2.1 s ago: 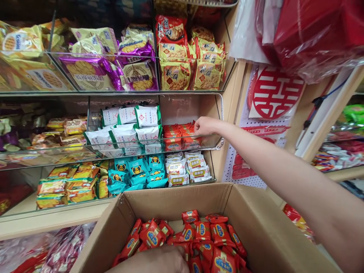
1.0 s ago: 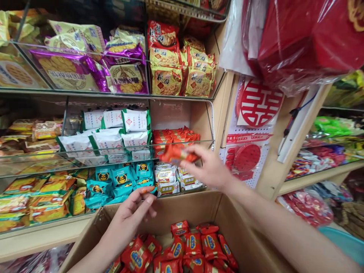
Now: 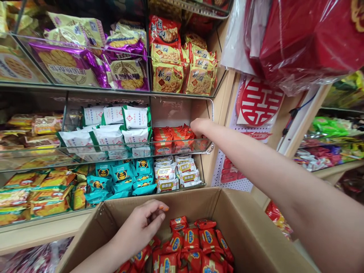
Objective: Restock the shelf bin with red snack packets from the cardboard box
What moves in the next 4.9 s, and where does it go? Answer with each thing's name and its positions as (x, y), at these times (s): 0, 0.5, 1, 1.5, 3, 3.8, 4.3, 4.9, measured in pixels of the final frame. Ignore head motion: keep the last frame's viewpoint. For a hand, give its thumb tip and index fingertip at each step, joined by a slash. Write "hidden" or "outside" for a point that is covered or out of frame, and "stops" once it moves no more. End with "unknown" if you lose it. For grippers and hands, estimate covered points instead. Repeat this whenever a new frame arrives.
red snack packet: hidden hidden hidden hidden (171, 204) (196, 134) (198, 139) hidden
left hand: (165, 214)/(169, 212) (170, 230)/(174, 237) (168, 251)/(173, 256) outside (165, 206)/(160, 191) (166, 214)/(170, 201) (170, 224)/(178, 213) (172, 230)/(181, 223)
right hand: (200, 141)/(197, 137) (194, 139)/(195, 137) (191, 135)/(189, 132) outside (180, 203)/(168, 185) (194, 135)/(195, 126) (197, 138)/(196, 134) (193, 144)/(192, 137)

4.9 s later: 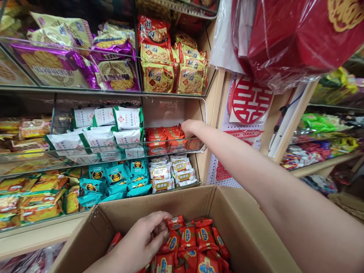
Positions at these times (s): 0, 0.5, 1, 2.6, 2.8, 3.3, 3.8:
left hand: (165, 230)/(174, 222) outside outside (157, 210)/(159, 199) (158, 213)/(161, 201) (161, 217)/(166, 207) (163, 222)/(168, 217)
right hand: (187, 144)/(186, 137) (168, 163)/(171, 161) (176, 251)/(172, 240) (189, 129)/(190, 126) (188, 132)/(190, 129) unknown

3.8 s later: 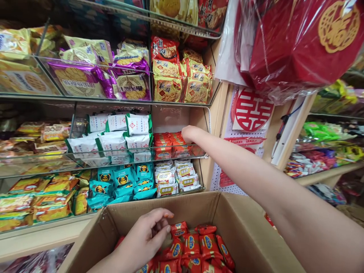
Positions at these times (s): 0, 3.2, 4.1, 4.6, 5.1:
red snack packet: hidden outside (174, 219) (176, 212) (171, 220)
red snack packet: hidden (155, 247) (154, 209) (159, 210) (170, 233)
left hand: (170, 225)/(175, 221) outside (157, 200)/(155, 198) (163, 210)/(159, 198) (165, 212)/(170, 211)

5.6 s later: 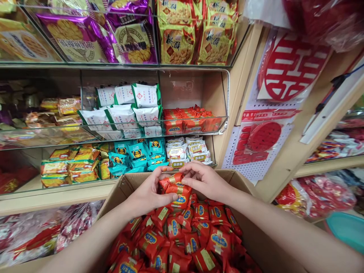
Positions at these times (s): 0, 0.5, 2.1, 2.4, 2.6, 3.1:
red snack packet: (172, 181) (175, 183) (169, 97) (169, 101) stops
right hand: (184, 181)/(179, 173) (187, 176)/(183, 170) (172, 95)/(169, 95) (172, 102)/(169, 98) (167, 97)/(166, 97) (172, 96)/(169, 95)

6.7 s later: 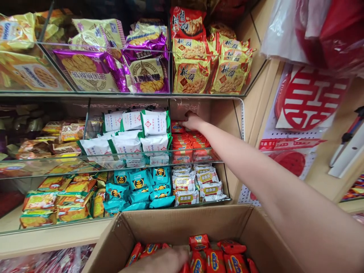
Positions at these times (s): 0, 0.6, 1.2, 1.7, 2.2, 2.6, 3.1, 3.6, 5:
red snack packet: hidden (180, 213) (193, 163) (187, 147) (183, 136) (181, 129) stops
red snack packet: (199, 242) (199, 242) (199, 242) (199, 242) (199, 242) (199, 242) hidden hidden (187, 239)
left hand: (187, 269)/(188, 254) (181, 218)/(175, 193) (181, 228)/(182, 208) (187, 263)/(194, 256) outside outside outside/(179, 260) outside/(184, 266) (183, 222)/(183, 227)
right hand: (178, 123)/(184, 116) (184, 219)/(179, 200) (200, 172)/(197, 155) (181, 124)/(177, 120) unknown

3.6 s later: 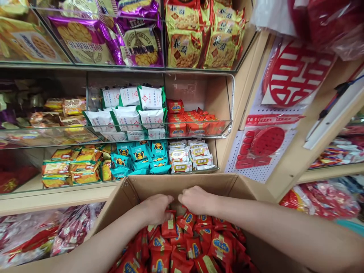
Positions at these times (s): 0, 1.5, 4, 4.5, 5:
red snack packet: hidden (178, 189) (176, 107) stops
red snack packet: hidden hidden hidden (168, 208) (169, 184)
left hand: (173, 217)/(176, 210) (174, 176)/(175, 182) (164, 241)/(172, 240) (169, 221)/(176, 198) (170, 183)/(170, 177)
right hand: (188, 206)/(185, 205) (179, 190)/(173, 171) (181, 221)/(170, 214) (172, 213)/(170, 212) unknown

